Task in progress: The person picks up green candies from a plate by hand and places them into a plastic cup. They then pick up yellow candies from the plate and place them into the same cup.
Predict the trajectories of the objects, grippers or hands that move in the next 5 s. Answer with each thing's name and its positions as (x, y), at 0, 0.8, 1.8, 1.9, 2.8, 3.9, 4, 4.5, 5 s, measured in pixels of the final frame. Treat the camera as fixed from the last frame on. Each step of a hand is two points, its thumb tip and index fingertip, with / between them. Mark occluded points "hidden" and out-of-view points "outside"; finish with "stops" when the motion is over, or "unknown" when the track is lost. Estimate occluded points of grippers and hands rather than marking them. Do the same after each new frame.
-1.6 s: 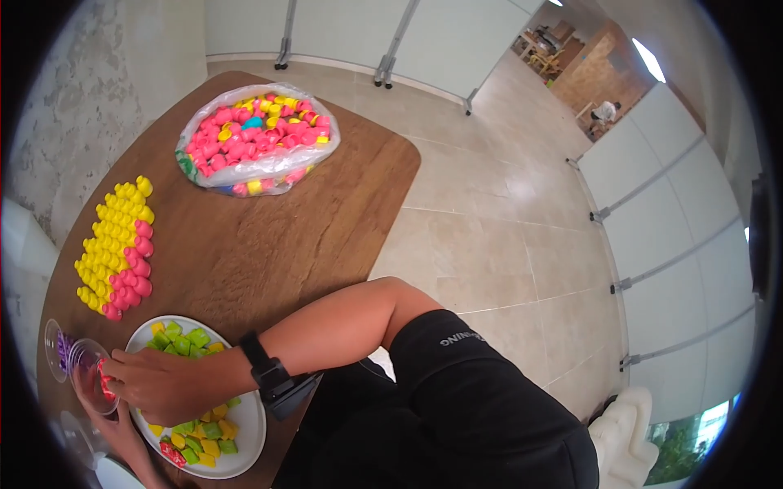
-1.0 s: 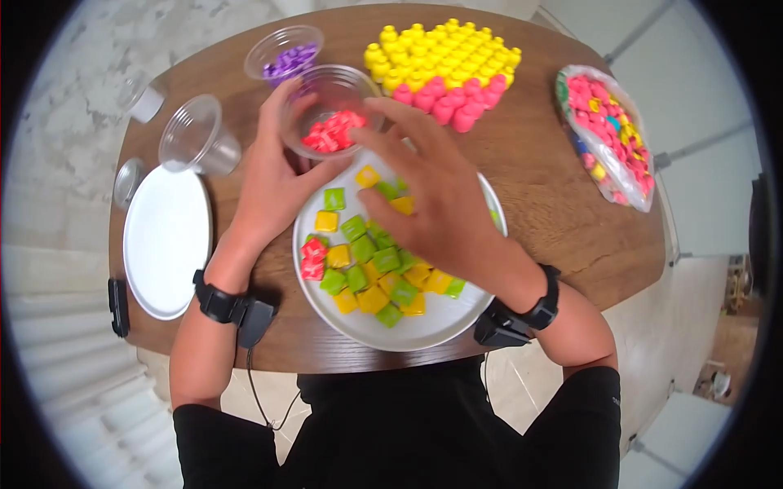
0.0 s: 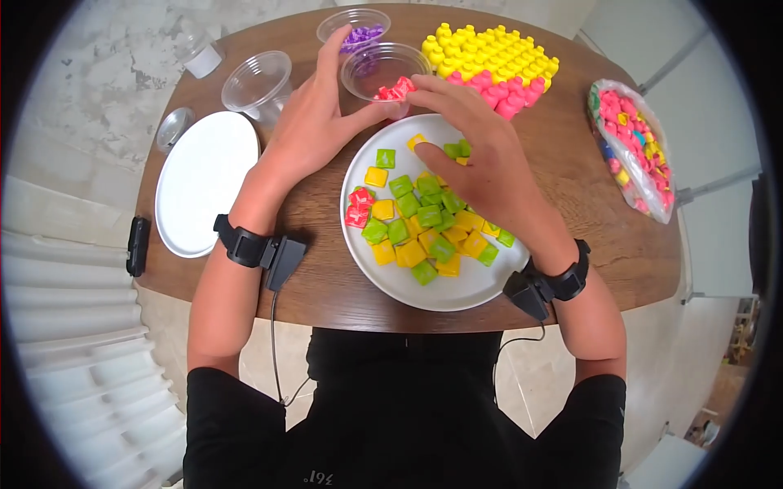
clear plastic cup of red candies: (385, 81) (388, 82) (388, 80) (389, 79) (391, 79) (413, 78) (412, 78) (412, 76) (419, 73)
red wrapped candy: (356, 216) (356, 216) (356, 216) (356, 216) (393, 163) hidden hidden hidden hidden
left hand: (395, 112)/(347, 35) (374, 83)/(348, 36) (378, 85)/(361, 54) (379, 86)/(363, 55) (372, 92)/(364, 55) (393, 125)/(396, 83) (392, 124)/(394, 83) (392, 122)/(395, 82) (37, 190)/(122, 145)
right hand: (424, 149)/(414, 96) (381, 221)/(374, 215) (418, 158)/(400, 139) (386, 207)/(370, 194) (399, 168)/(401, 158) (430, 147)/(427, 109) (426, 155)/(423, 103) (425, 149)/(420, 98) (437, 131)/(431, 104)

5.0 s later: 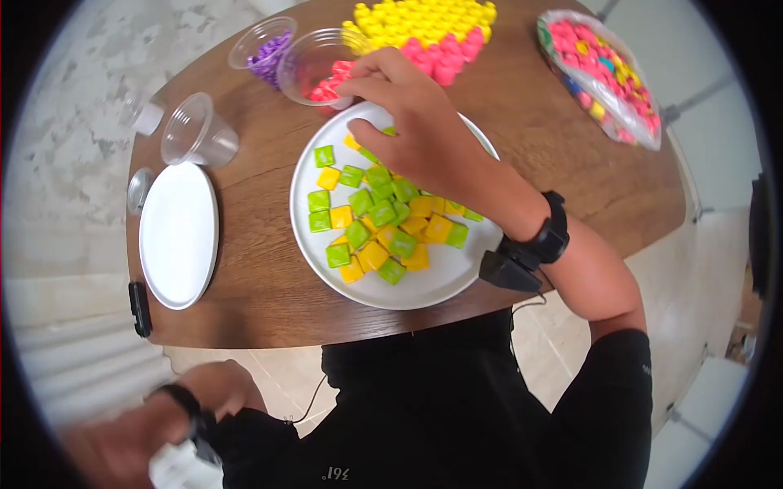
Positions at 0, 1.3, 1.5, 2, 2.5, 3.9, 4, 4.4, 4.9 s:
clear plastic cup of red candies: (323, 70) (329, 71) (328, 70) (326, 73) (321, 74) (312, 89) (301, 90) (272, 83) hidden
right hand: (361, 122)/(345, 97) (357, 123)/(351, 105) (356, 128)/(346, 104) (354, 128)/(349, 108) (350, 133)/(338, 103) (318, 94)/(324, 95) (305, 94)/(317, 99) (276, 81)/(288, 80) (217, 96)/(219, 88)

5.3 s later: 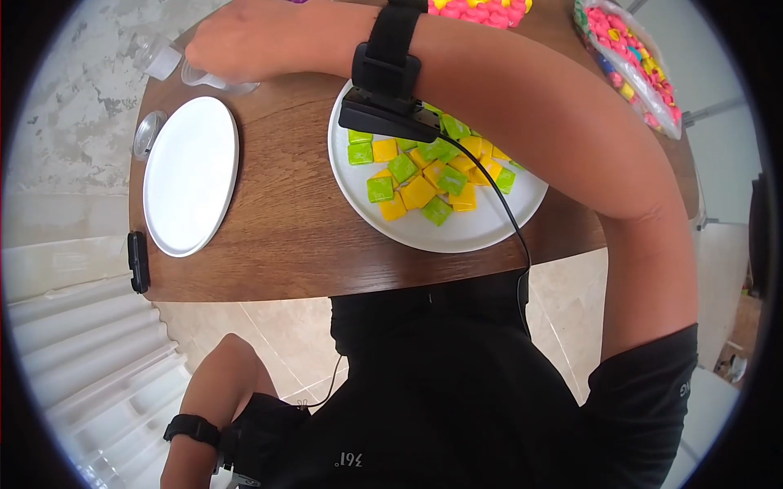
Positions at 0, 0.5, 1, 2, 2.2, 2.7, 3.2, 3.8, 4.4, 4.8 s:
clear plastic cup: (214, 72) (210, 72) outside (337, 11) (343, 12) (330, 16) (353, 26) (354, 30) stops
green square candy: (369, 89) (369, 89) (369, 89) (369, 89) (369, 89) (383, 88) (385, 63) (387, 28) (350, 56) (365, 61)
right hand: (220, 62)/(218, 59) (203, 57)/(200, 54) outside (383, 119)/(368, 106) (384, 121)/(381, 109) (400, 102)/(394, 95) (406, 61)/(399, 59) (403, 55)/(394, 38) (400, 63)/(393, 44) (413, 43)/(407, 28)

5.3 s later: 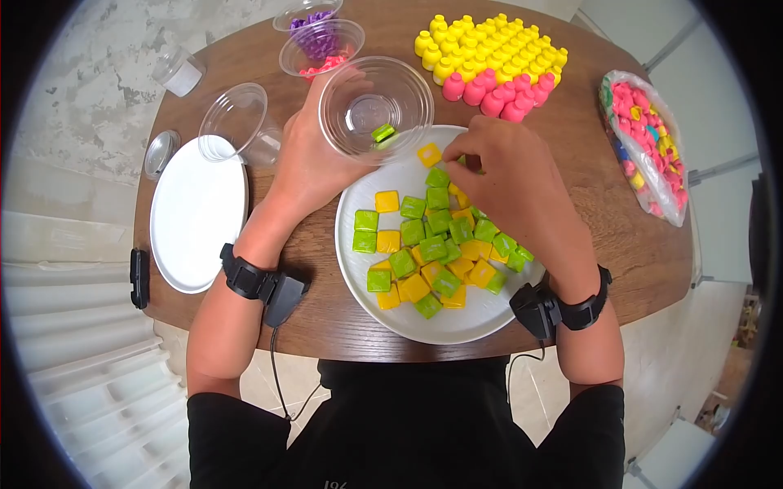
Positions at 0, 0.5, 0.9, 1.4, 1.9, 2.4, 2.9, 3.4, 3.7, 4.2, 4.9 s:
clear plastic cup: (376, 109) (382, 108) (384, 106) (392, 105) (397, 103) (395, 107) stops
green square candy: (438, 178) (438, 178) (435, 189) (441, 139) (410, 128) (408, 127) (403, 132) stops
right hand: (460, 161)/(459, 158) (444, 184)/(447, 171) (440, 201)/(454, 186) (446, 156)/(454, 150) (423, 166)/(414, 145) (422, 175)/(416, 139) (413, 184)/(408, 147) (409, 183)/(407, 150) (407, 180)/(404, 149) (404, 173)/(402, 143) (409, 179)/(403, 148)

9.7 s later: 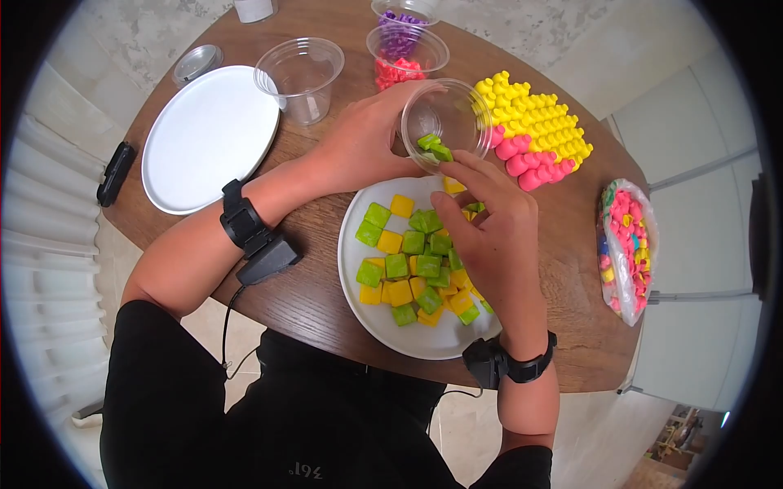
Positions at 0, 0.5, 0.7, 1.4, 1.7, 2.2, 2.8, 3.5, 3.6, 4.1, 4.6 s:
green square candy: (431, 220) (431, 220) (431, 220) (431, 220) (431, 220) (431, 221) (460, 197) (465, 169) (466, 165) (470, 145) (459, 150)

